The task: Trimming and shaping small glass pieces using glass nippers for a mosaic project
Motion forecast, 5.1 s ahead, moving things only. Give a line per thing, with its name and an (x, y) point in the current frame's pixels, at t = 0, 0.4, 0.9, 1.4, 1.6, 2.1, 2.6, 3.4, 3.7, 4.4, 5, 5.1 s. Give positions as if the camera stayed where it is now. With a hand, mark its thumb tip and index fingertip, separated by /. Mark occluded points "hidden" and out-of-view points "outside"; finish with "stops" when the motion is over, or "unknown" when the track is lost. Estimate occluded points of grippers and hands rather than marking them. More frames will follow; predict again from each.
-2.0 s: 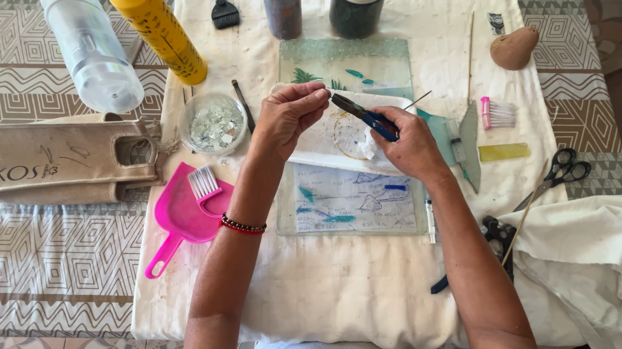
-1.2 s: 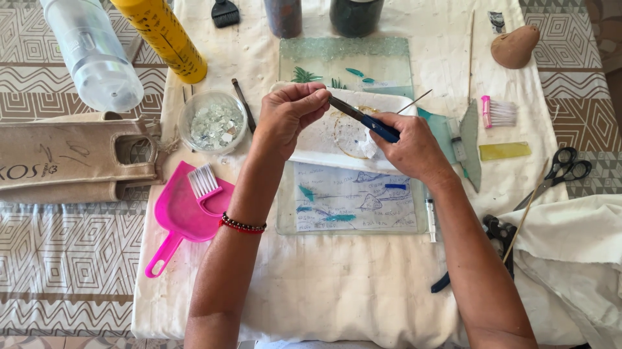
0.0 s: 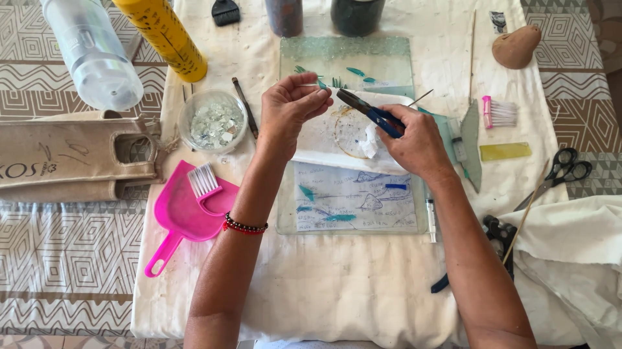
small blue-handled nipping pliers: (372, 113) (368, 115) (368, 116) (369, 116) (368, 117) (378, 110) (404, 88) (405, 87) (385, 104) (370, 113) stops
small teal glass leaf piece: (323, 85) (330, 90) (333, 92) (333, 92) (334, 92) (330, 91) (343, 94) (338, 95) (337, 94) (331, 95) stops
left hand: (325, 92)/(318, 76) (326, 93)/(327, 84) (331, 94)/(331, 86) (330, 93)/(331, 86) (331, 94)/(331, 86) (327, 91)/(332, 81) (338, 96)/(334, 87) (336, 98)/(339, 90) (335, 94)/(336, 89) (331, 93)/(326, 89) stops
right hand: (378, 126)/(377, 110) (374, 127)/(371, 108) (373, 128)/(370, 111) (372, 127)/(369, 112) (372, 130)/(369, 114) (380, 124)/(376, 115) (379, 112)/(372, 107) (385, 121)/(375, 108) (387, 132)/(377, 115) stops

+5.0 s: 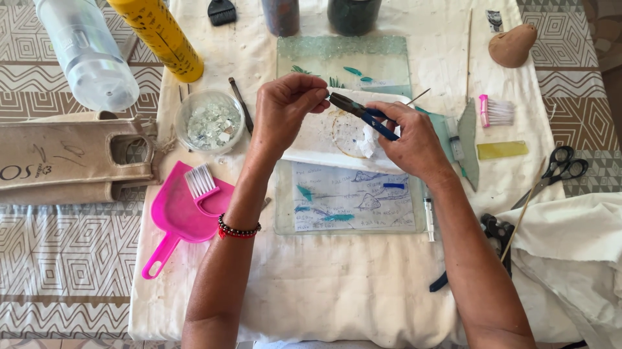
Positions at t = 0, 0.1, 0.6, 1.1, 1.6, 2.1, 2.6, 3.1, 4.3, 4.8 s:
small blue-handled nipping pliers: (364, 113) (364, 113) (364, 118) (363, 121) (359, 123) (356, 125) (357, 126) (361, 116) stops
left hand: (326, 92)/(326, 86) (326, 93)/(327, 87) (325, 95)/(327, 89) (326, 93)/(326, 88) (324, 93)/(322, 89) (321, 93)/(319, 88) (319, 94)/(317, 89) (317, 86)/(311, 78) (323, 85)/(315, 79) (320, 87)/(317, 80)
right hand: (383, 132)/(365, 104) (382, 132)/(365, 104) (373, 127)/(360, 106) (367, 131)/(358, 114) (363, 135)/(357, 125) (364, 142)/(355, 134) (362, 139)/(357, 131) (365, 131)/(358, 116) (360, 131)/(352, 125) (359, 132)/(353, 122)

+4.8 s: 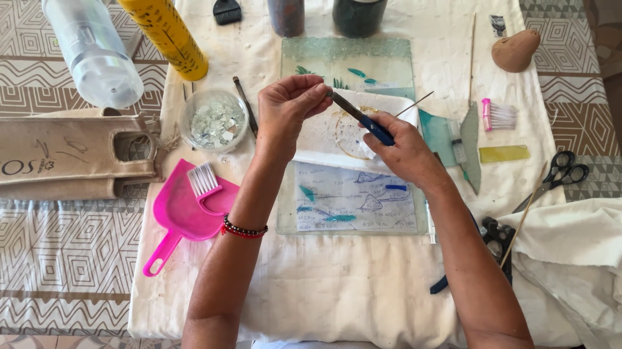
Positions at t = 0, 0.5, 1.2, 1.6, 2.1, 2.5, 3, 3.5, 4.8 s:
small blue-handled nipping pliers: (364, 119) (371, 115) (381, 104) (382, 104) (397, 97) (389, 99) (374, 111) (373, 113) (370, 118)
small teal glass leaf piece: (330, 92) (328, 87) (342, 102) (363, 116) (368, 110) (334, 89) (338, 91) (336, 93) (333, 102)
left hand: (326, 86)/(322, 80) (325, 89)/(314, 68) (335, 99)/(337, 74) (360, 120)/(359, 86) (366, 108)/(365, 103) (333, 88)/(335, 79) (335, 92)/(338, 87) (334, 96)/(335, 93) (329, 101)/(332, 94)
right hand: (363, 132)/(357, 122) (374, 132)/(368, 118) (369, 121)/(370, 113) (364, 122)/(372, 113) (370, 115)/(377, 111) (381, 116)/(384, 108) (388, 125)/(377, 104) (386, 125)/(375, 103) (377, 130)/(369, 110)

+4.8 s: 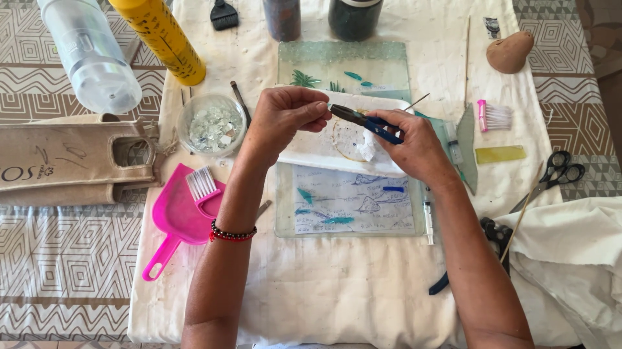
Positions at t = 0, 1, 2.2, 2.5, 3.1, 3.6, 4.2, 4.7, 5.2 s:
small blue-handled nipping pliers: (366, 122) (364, 124) (364, 127) (365, 128) (374, 117) (369, 120) (367, 123) (388, 98) (408, 88)
small teal glass leaf piece: (329, 107) (326, 113) (325, 115) (325, 114) (323, 96) (328, 101) (326, 103) (354, 126) (341, 88)
left hand: (326, 105)/(329, 99) (318, 107)/(328, 103) (321, 111)/(324, 106) (322, 113)/(324, 104) (320, 98)/(318, 87) (328, 101)/(325, 91) (325, 103)/(323, 93) (351, 125)/(352, 115) (344, 79)/(340, 69)
right hand: (374, 134)/(365, 114) (384, 140)/(367, 112) (375, 138)/(363, 118) (372, 138)/(361, 119) (380, 130)/(374, 109) (372, 132)/(365, 111) (371, 135)/(364, 119) (366, 125)/(368, 117) (385, 108)/(390, 102)

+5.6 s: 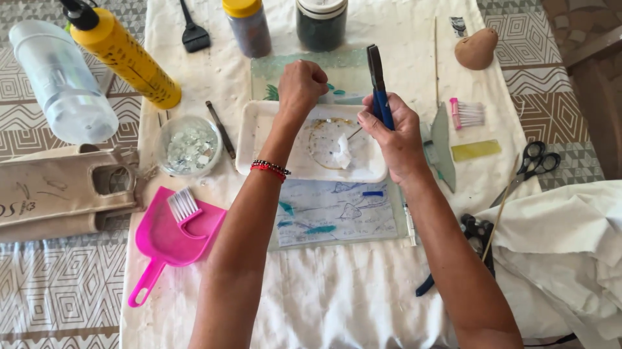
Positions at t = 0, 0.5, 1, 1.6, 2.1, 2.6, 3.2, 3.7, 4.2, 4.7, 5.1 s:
small blue-handled nipping pliers: (379, 89) (378, 90) (365, 97) (363, 99) (358, 103) (358, 104) (351, 107) (314, 157) (311, 204) (315, 204) (319, 207)
small teal glass leaf piece: (329, 87) (312, 87) stops
angular teal glass shard: (287, 207) (287, 207) (287, 207) (286, 205) (299, 135) (298, 124) (287, 110) (239, 99) (274, 119) (301, 131) (309, 136)
left hand: (321, 92)/(324, 85) (297, 90)/(301, 83) (281, 215)/(294, 208) (282, 207)/(288, 199) (300, 147)/(299, 127) (294, 142)/(279, 96) (289, 128)/(278, 99) (242, 107)/(244, 100) (272, 119)/(271, 113) (295, 131)/(296, 124) (300, 131)/(302, 129)
right hand: (359, 115)/(363, 106) (357, 116)/(362, 109) (345, 123)/(351, 113) (342, 125)/(348, 116) (340, 127)/(346, 116) (342, 127)/(348, 115) (336, 129)/(342, 116) (310, 179)/(321, 142) (308, 222)/(316, 193) (306, 220)/(319, 188) (326, 220)/(331, 204)

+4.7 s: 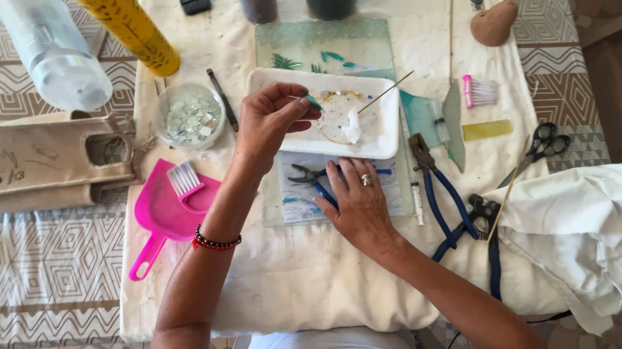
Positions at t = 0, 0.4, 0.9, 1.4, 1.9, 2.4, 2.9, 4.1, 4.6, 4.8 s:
large blue-handled wide-jaw pliers: (434, 180) (434, 180) (429, 177) (437, 159) (348, 141) (356, 142) (368, 147) (369, 154) (433, 166) (429, 167)
angular teal glass shard: (313, 102) (320, 107) (309, 103) (295, 100) (301, 108) (317, 103) (328, 103) (325, 110) (305, 129) (304, 130)
left hand: (307, 101)/(307, 94) (311, 101)/(312, 99) (298, 92)/(301, 93) (290, 87)/(295, 89) (299, 90)/(301, 91) (312, 95)/(318, 95) (325, 102)/(327, 101) (321, 106)/(325, 110) (306, 122)/(308, 122) (301, 122)/(301, 127)
right hand: (313, 196)/(328, 163) (334, 197)/(339, 180) (428, 216)/(441, 201) (432, 178)/(456, 201) (350, 168)/(364, 175) (356, 168)/(366, 175) (368, 164)/(385, 157) (399, 180)/(385, 139) (426, 188)/(451, 156) (423, 189)/(446, 163)

